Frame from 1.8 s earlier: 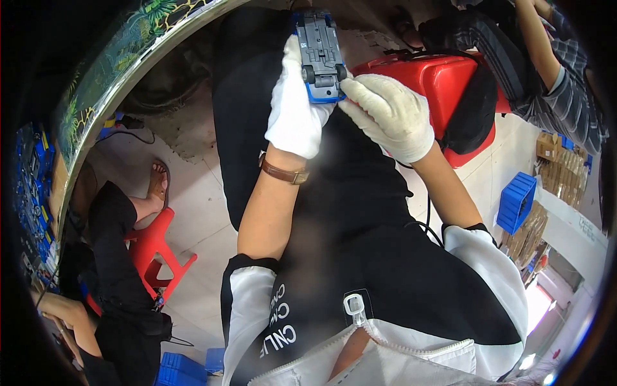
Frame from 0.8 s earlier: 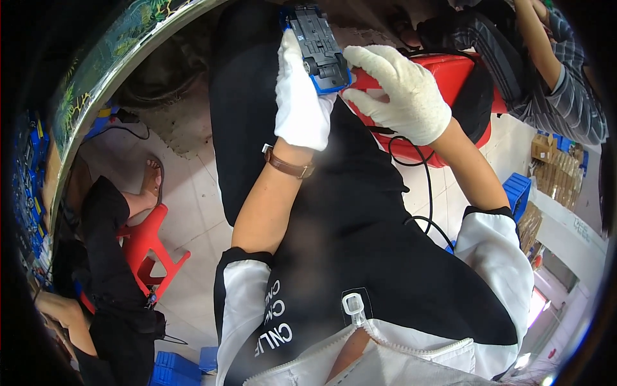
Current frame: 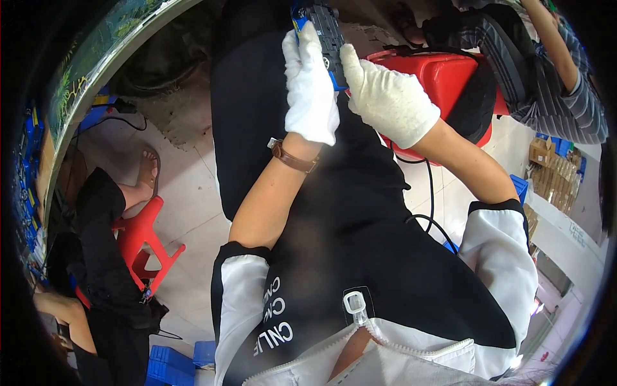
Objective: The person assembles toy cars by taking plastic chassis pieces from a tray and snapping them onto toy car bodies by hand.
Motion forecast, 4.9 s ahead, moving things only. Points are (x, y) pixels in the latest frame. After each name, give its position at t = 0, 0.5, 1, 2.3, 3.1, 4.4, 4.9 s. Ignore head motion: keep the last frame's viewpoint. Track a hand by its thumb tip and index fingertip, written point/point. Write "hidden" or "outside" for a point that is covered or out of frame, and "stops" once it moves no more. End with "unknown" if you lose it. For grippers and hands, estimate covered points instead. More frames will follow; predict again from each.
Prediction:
left hand: (302, 30)/(297, 31) (301, 34)/(298, 32) (292, 27)/(311, 22) (310, 27)/(317, 29) (233, 13)/outside unknown
right hand: (357, 91)/(350, 49) (359, 88)/(353, 48) (362, 89)/(353, 47) (361, 88)/(359, 52) (333, 99)/(358, 38) (325, 106)/(315, 103) outside

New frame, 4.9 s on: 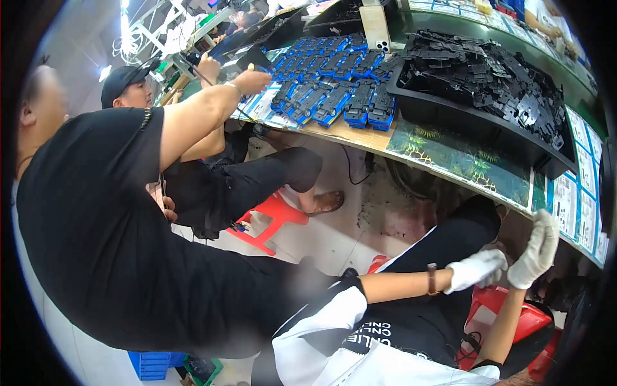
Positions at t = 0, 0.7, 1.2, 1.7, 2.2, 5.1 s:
left hand: (501, 261)/(502, 269) (498, 276)/(499, 284) (499, 275)/(499, 282) (515, 310)/(515, 315) (518, 293)/(518, 299) (503, 270)/(500, 287)
right hand: (540, 226)/(542, 214) (587, 215)/(587, 208) (582, 219)/(582, 211) (581, 186)/(580, 179) (579, 158)/(578, 154) unknown

